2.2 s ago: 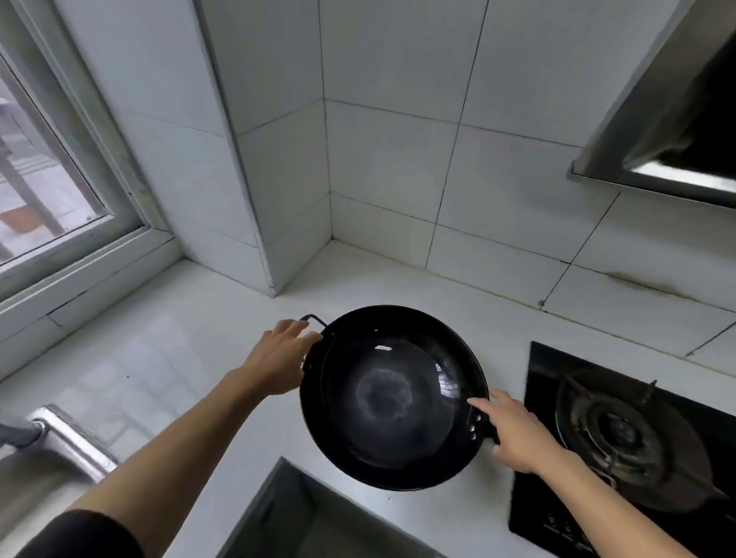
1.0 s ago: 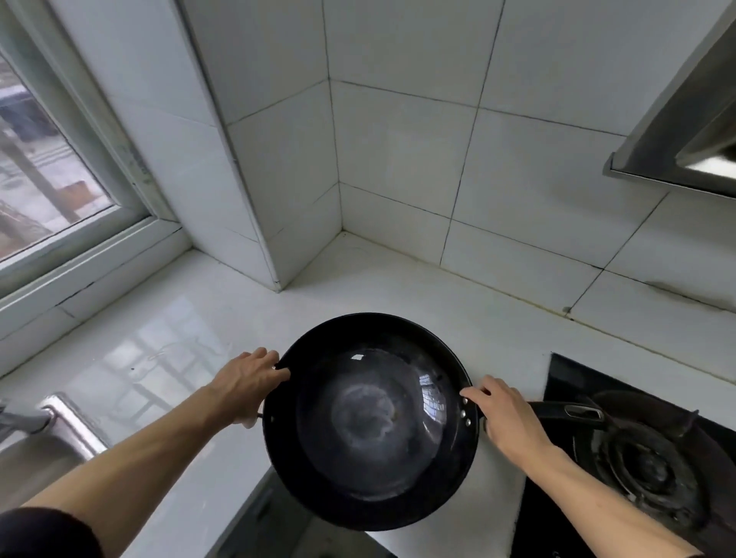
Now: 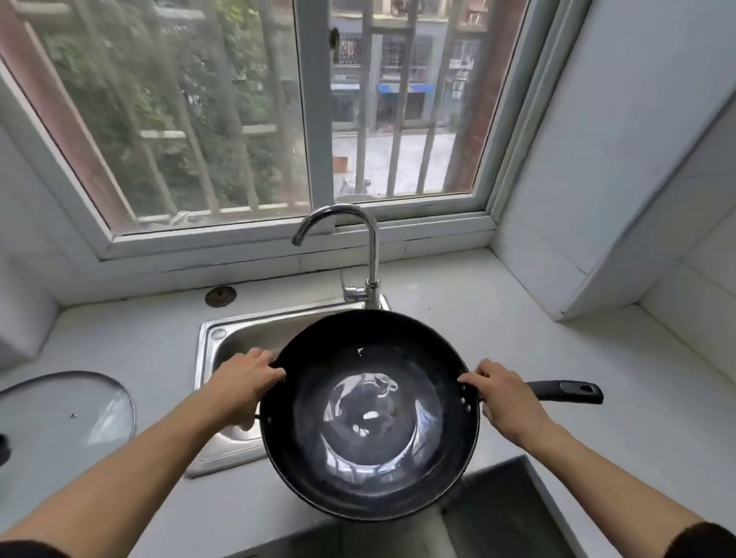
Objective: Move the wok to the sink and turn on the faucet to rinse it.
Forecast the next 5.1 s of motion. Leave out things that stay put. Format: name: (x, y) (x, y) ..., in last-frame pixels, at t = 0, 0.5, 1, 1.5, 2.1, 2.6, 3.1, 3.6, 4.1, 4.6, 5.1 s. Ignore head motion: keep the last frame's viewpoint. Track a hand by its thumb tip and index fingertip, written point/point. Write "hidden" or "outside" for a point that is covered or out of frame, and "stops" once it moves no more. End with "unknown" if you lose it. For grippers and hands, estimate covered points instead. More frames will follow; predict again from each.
black wok with long handle: (369, 414) (315, 386) (300, 370) (290, 374) stops
chrome faucet lever: (345, 285) (345, 285) (345, 285) (345, 285) (345, 285) (341, 275) (339, 274) (332, 273) (331, 270) stops
left hand: (247, 425)/(281, 383) (198, 420)/(227, 376) (193, 396)/(219, 365) (190, 393)/(215, 362) (195, 389)/(218, 351) (199, 386)/(220, 350) (174, 408)/(204, 372) (192, 374)/(218, 350) (191, 378)/(217, 354) (194, 389)/(216, 342) (191, 387)/(217, 353)
right hand: (494, 400)/(458, 377) (416, 349)/(387, 338) (385, 336)/(362, 327) (377, 348)/(356, 339) (376, 346)/(353, 331) (345, 302)/(336, 289) (351, 299)/(341, 293) (349, 301)/(338, 296) (350, 301)/(340, 297) (378, 349)/(351, 330) (384, 351)/(357, 337)

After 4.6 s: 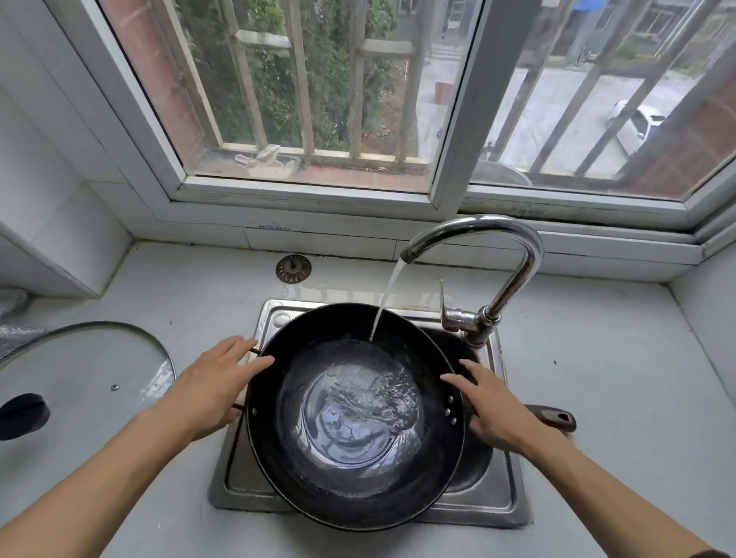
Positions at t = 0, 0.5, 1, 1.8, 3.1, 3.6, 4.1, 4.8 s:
black wok with long handle: (357, 416) (354, 414) (356, 416) (401, 417) (431, 403) (448, 400) (454, 386) (438, 354)
left hand: (237, 410)/(273, 353) (234, 406)/(273, 362) (225, 409)/(267, 373) (267, 422)/(308, 375) (306, 392)/(344, 358) (326, 388)/(364, 351) (335, 372)/(365, 337) (311, 350)/(340, 314)
right hand: (475, 414)/(444, 372) (482, 417)/(449, 383) (485, 415)/(450, 382) (572, 414)/(523, 380) (630, 397)/(568, 365) (669, 424)/(601, 385) (648, 423)/(583, 376) (606, 426)/(559, 379)

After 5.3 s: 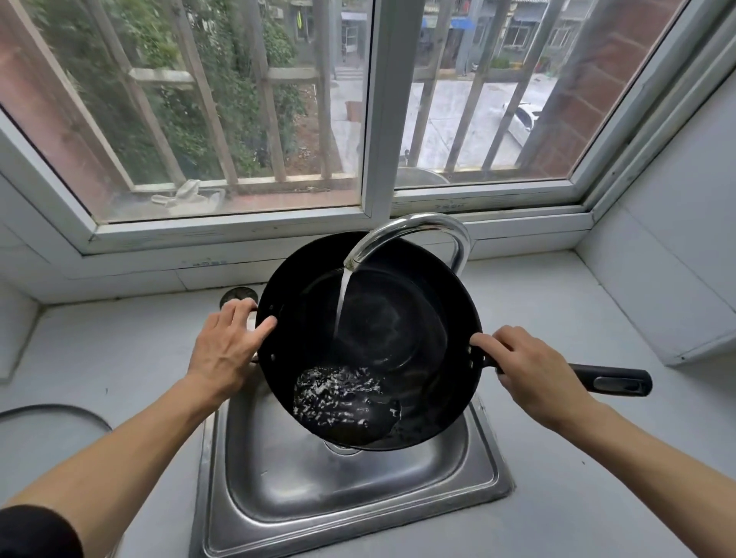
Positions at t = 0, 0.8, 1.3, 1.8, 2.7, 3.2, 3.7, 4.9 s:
black wok with long handle: (369, 341) (328, 315) (295, 311) (271, 315) (247, 363) (234, 380) (215, 388) (310, 434)
left hand: (226, 372)/(261, 330) (173, 350)/(212, 299) (122, 345)/(167, 295) (75, 338)/(133, 293) (38, 384)/(118, 335) (49, 403)/(121, 339) (15, 424)/(89, 353) (131, 505)/(192, 443)
right hand: (517, 372)/(478, 343) (459, 356)/(433, 329) (425, 347)/(403, 319) (399, 350)/(379, 323) (384, 359)/(360, 334) (376, 363)/(345, 339) (359, 358)/(330, 336) (436, 365)/(401, 354)

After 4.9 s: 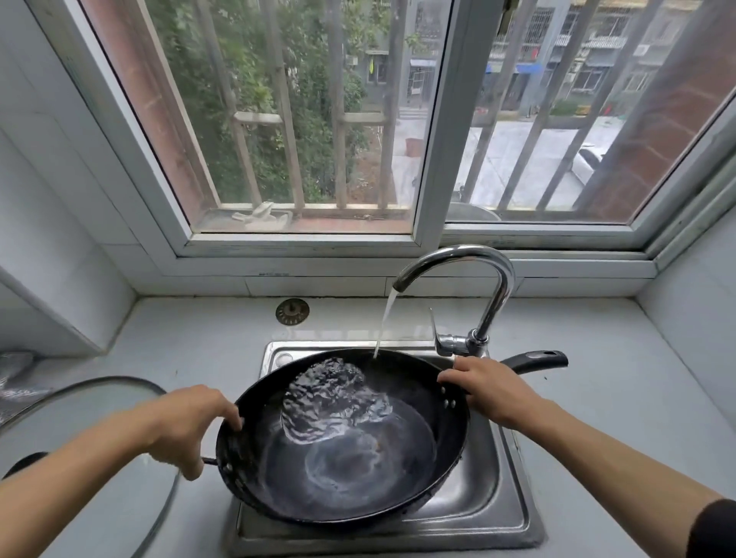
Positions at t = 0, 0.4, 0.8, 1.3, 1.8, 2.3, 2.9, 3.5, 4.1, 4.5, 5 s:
black wok with long handle: (344, 437) (362, 438) (396, 429) (428, 422) (416, 422) (380, 386) (339, 358) (321, 365) (352, 428) (373, 464) (384, 453)
left hand: (192, 467)/(243, 426) (224, 468)/(269, 426) (268, 460)/(303, 417) (305, 443)/(339, 404) (294, 435)/(325, 386) (247, 419)/(276, 365) (192, 374)/(231, 337) (162, 382)/(212, 341) (228, 439)/(267, 388) (232, 481)/(276, 447) (263, 450)/(238, 435)
right hand: (471, 393)/(438, 377) (490, 390)/(459, 377) (531, 389)/(498, 375) (573, 383)/(538, 372) (563, 402)/(529, 382) (516, 396)/(490, 373) (464, 383)/(446, 363) (442, 393)/(423, 368) (474, 421)/(450, 396) (495, 427)/(468, 405) (518, 420)/(493, 410)

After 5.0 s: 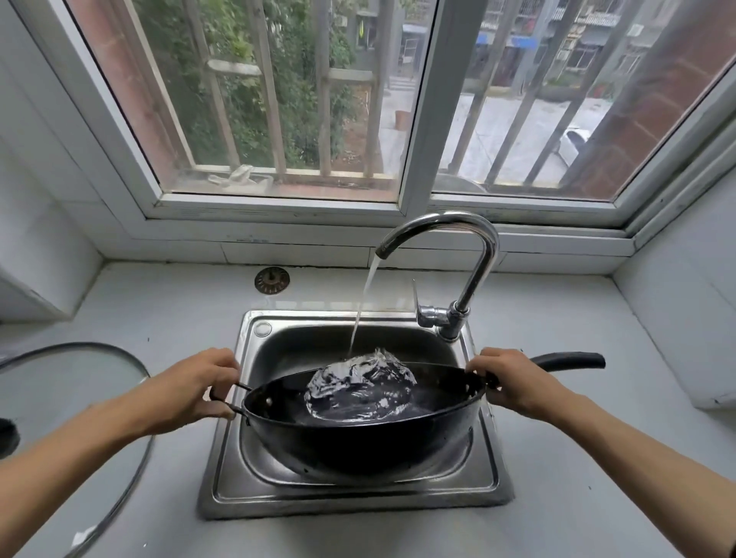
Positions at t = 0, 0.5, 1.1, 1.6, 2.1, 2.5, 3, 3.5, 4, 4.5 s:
black wok with long handle: (362, 419) (360, 383) (351, 368) (356, 354) (368, 353) (374, 358) (388, 359) (382, 353) (336, 349) (302, 346)
left hand: (238, 416)/(213, 401) (234, 387)/(219, 386) (234, 372)/(221, 372) (245, 345)/(235, 348) (261, 335)/(249, 337) (272, 331)/(261, 333) (294, 310)/(282, 310) (282, 313)/(275, 311) (226, 329)/(219, 329) (191, 332)/(182, 334)
right hand: (494, 389)/(470, 378) (483, 369)/(480, 352) (464, 361)/(453, 315) (462, 351)/(455, 303) (472, 359)/(469, 305) (477, 371)/(477, 318) (488, 393)/(488, 337) (488, 380)/(485, 321) (447, 353)/(429, 298) (415, 342)/(393, 287)

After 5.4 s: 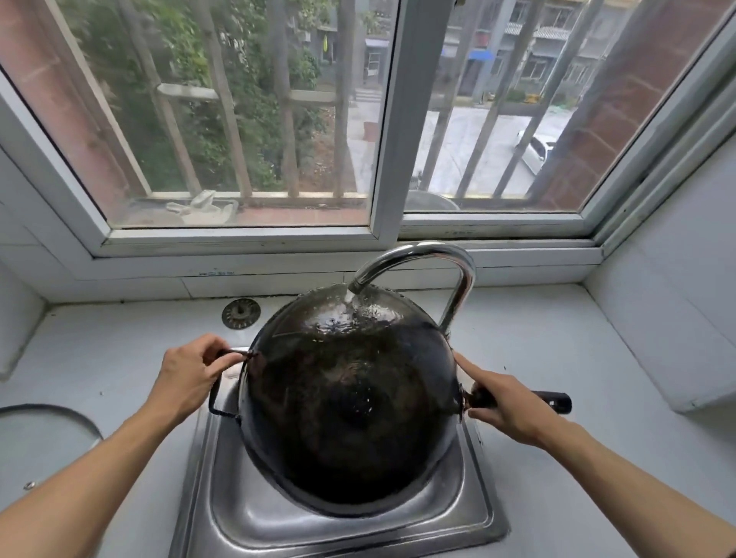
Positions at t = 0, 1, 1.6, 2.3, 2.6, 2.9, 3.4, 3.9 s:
black wok with long handle: (351, 399) (332, 424) (321, 458) (322, 460) (322, 461) (323, 461) (321, 405) (322, 416)
left hand: (241, 358)/(230, 360) (197, 411)/(190, 406) (174, 457)/(151, 452) (176, 510)/(165, 478) (191, 494)/(198, 436) (189, 486)/(233, 382) (210, 417)/(206, 377) (206, 415)/(198, 411)
right hand: (464, 410)/(454, 346) (455, 428)/(445, 361) (458, 422)/(429, 382) (447, 430)/(419, 393) (446, 435)/(418, 400) (448, 435)/(414, 396) (447, 413)/(419, 377) (456, 418)/(434, 389)

